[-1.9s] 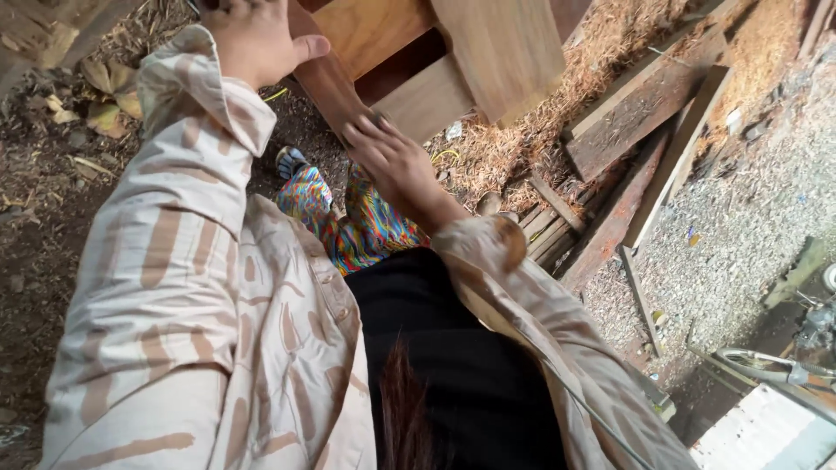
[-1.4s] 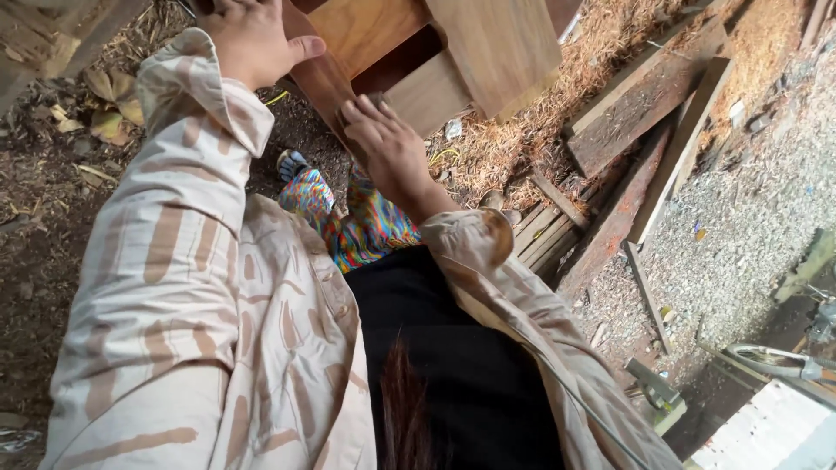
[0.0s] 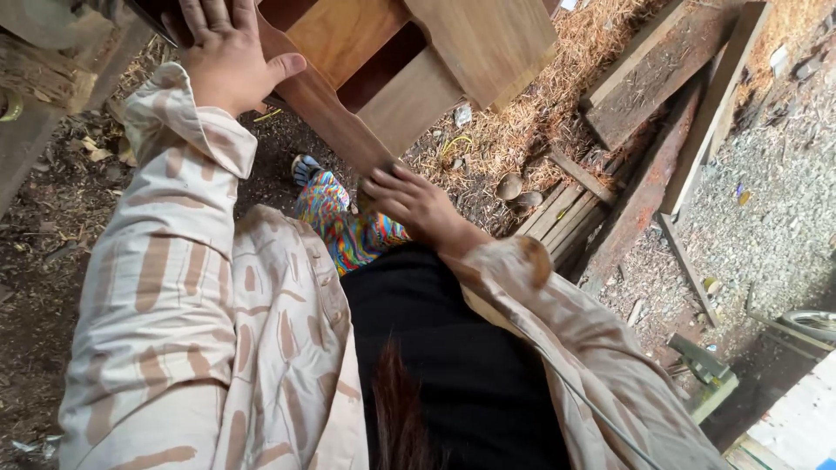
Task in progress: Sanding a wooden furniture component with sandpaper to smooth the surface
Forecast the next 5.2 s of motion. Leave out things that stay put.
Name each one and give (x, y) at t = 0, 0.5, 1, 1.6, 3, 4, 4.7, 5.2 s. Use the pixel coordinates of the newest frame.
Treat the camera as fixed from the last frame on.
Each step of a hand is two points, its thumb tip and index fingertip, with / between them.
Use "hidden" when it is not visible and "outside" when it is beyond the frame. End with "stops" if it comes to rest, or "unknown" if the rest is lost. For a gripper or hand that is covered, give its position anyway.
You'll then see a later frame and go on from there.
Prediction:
slatted wooden furniture frame: (376, 26) (371, 26) (380, 32) (376, 0) outside outside outside outside
small folded gray sandpaper piece: (381, 176) (479, 178) (494, 165) (357, 126) (287, 41) (325, 97) outside outside
left hand: (303, 63)/outside (297, 60)/outside (402, 138)/(420, 86) (231, 36)/outside (399, 137)/(344, 132) (399, 132)/(340, 129) (396, 134)/(338, 130) (354, 83)/(295, 18)
right hand: (384, 210)/(373, 203) (482, 195)/(460, 191) (502, 184)/(490, 176) (353, 159)/(339, 149) (315, 72)/(274, 75) (339, 113)/(301, 119) outside outside

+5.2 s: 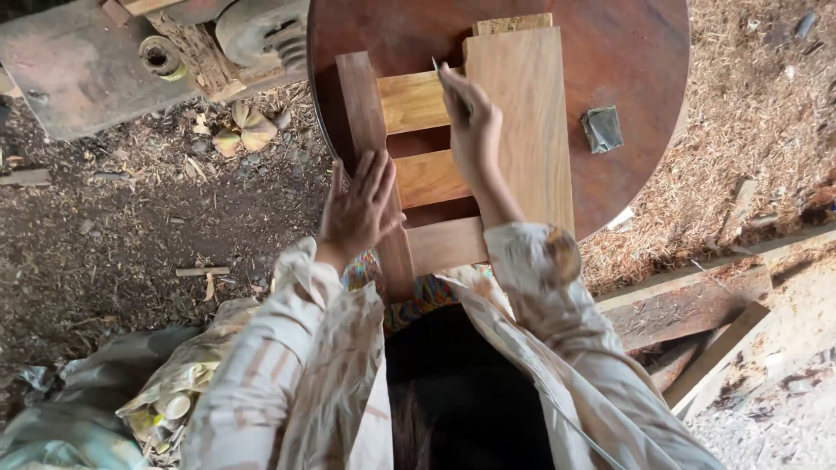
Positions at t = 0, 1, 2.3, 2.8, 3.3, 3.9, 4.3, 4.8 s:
slatted wooden furniture frame: (451, 170) (469, 160) (465, 162) (465, 166) (469, 173) (475, 174) stops
small folded gray sandpaper piece: (438, 69) (377, 52) (373, 71) (369, 98) (385, 178) (388, 141) (403, 248) (376, 62)
left hand: (407, 217)/(394, 162) (399, 253)/(375, 232) (398, 244)/(387, 240) (400, 245)/(379, 236) (395, 196)/(395, 167) (380, 162)/(399, 137) (398, 254)/(412, 231) (373, 88)/(386, 64)
right hand: (441, 91)/(440, 71) (355, 87)/(345, 66) (368, 106)/(347, 85) (359, 125)/(337, 113) (487, 119)/(515, 78) (503, 113)/(529, 84) stops

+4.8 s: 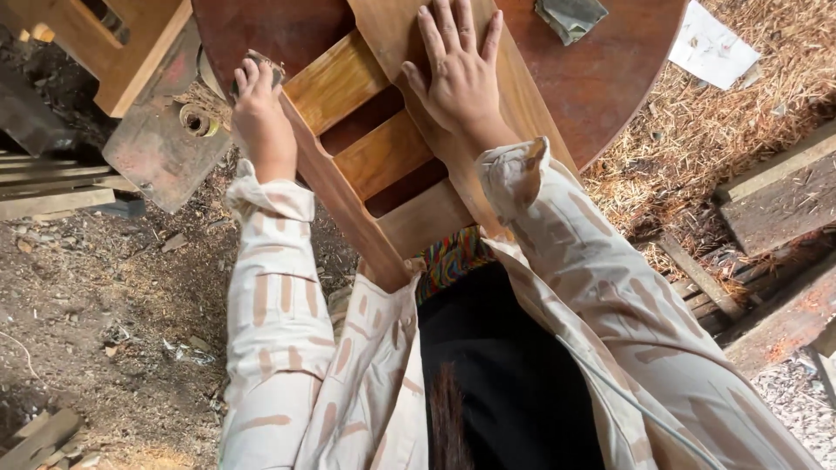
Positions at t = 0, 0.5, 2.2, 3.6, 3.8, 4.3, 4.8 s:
small folded gray sandpaper piece: (260, 73) (353, 234) (339, 215) (373, 274) (344, 228) (316, 164) (317, 180)
left hand: (273, 99)/(271, 69) (354, 250)/(361, 221) (344, 235)/(348, 207) (375, 285)/(379, 260) (342, 242)/(346, 213) (319, 187)/(322, 155) (316, 197)/(322, 168)
right hand: (403, 62)/(422, 9) (400, 62)/(419, 12) (403, 68)/(425, 47) (403, 66)/(424, 24) stops

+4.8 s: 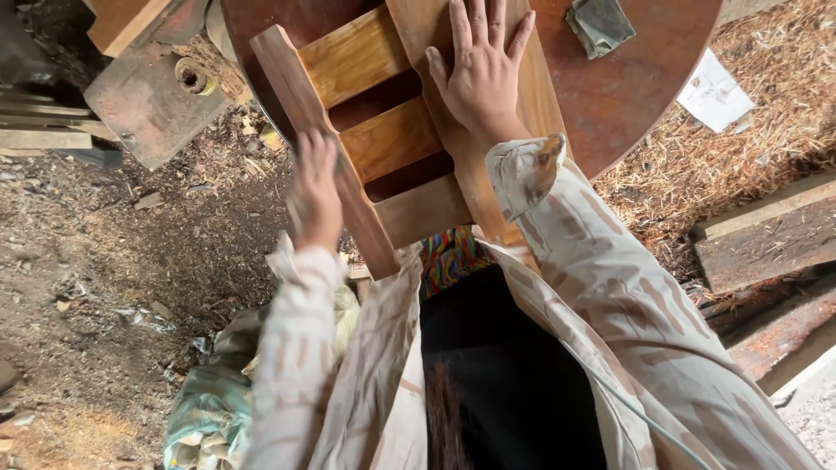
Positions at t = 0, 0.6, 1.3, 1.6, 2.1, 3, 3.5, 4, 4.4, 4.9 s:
slatted wooden furniture frame: (418, 133) (413, 134) (409, 140) (410, 134) (407, 128) (392, 135) (392, 135) (392, 135) (392, 135) (399, 128)
small folded gray sandpaper piece: (320, 150) (374, 254) (382, 186) (418, 150) (378, 167) (366, 169) (366, 148) (377, 121) (371, 118) (340, 140)
left hand: (316, 167)/(327, 138) (370, 267)/(383, 243) (350, 203)/(341, 189) (374, 210)/(318, 185) (377, 217)/(343, 186) (407, 446)/(405, 438) (402, 435)/(438, 421) (394, 419)/(405, 409) (396, 394)/(399, 388) (343, 246)/(346, 233)
right hand: (428, 49)/outside (426, 52)/(456, 16) (384, 200)/(392, 170) (416, 166)/(411, 163) (380, 188)/(365, 170) (374, 176)/(362, 165) (378, 167)/(362, 155) (375, 139)/(370, 133) (375, 135)/(362, 123) (348, 159)/(335, 145)

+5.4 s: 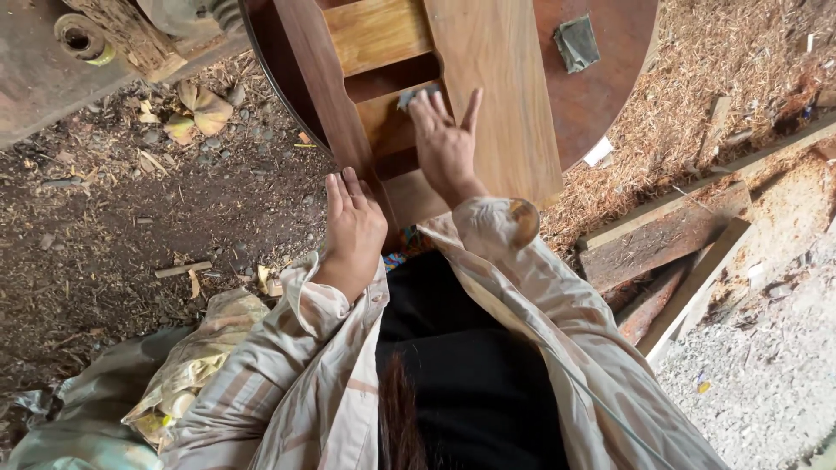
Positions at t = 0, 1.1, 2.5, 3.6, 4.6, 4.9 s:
slatted wooden furniture frame: (428, 110) (430, 110) (435, 111) (470, 122) (489, 117) (475, 119)
small folded gray sandpaper piece: (418, 97) (389, 136) (420, 136) (503, 122) (455, 138) (484, 118)
left hand: (367, 212)/(359, 190) (373, 212)/(362, 190) (366, 214)/(361, 189) (440, 267)/(417, 224) (433, 237)/(436, 222) (429, 235)/(434, 220)
right hand: (416, 119)/(409, 106) (392, 153)/(383, 133) (407, 158)/(403, 137) (494, 138)/(499, 141) (457, 149)/(454, 129) (469, 121)/(462, 112)

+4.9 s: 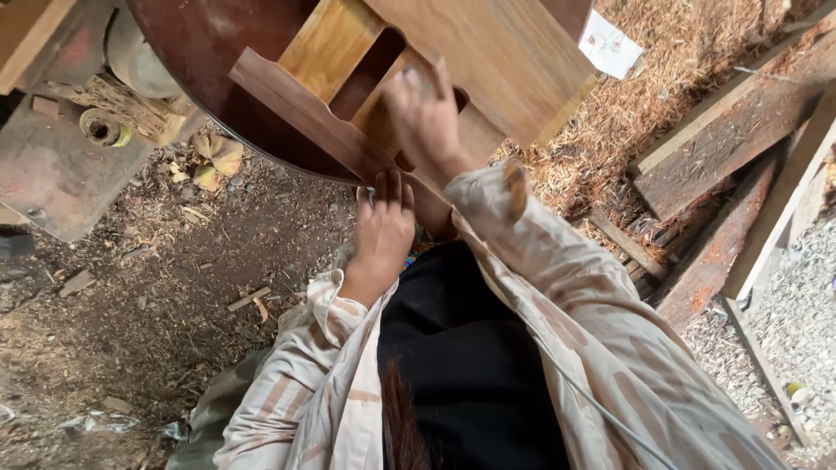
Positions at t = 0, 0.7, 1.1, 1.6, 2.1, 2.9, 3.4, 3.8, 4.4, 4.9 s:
small folded gray sandpaper piece: (410, 82) (402, 117) (397, 124) (376, 110) (368, 102) (390, 89) (366, 101) (370, 109) (420, 104) (431, 113)
left hand: (402, 219)/(404, 202) (408, 213)/(408, 186) (407, 213)/(408, 186) (412, 218)/(404, 184) (409, 217)/(407, 185) stops
right hand: (394, 91)/(388, 84) (391, 109)/(406, 76) (384, 132)/(402, 103) (362, 121)/(381, 94) (355, 116)/(374, 87) (372, 101)/(392, 74) (358, 104)/(378, 78) (358, 112)/(376, 87) (404, 111)/(427, 87) (409, 121)/(434, 104)

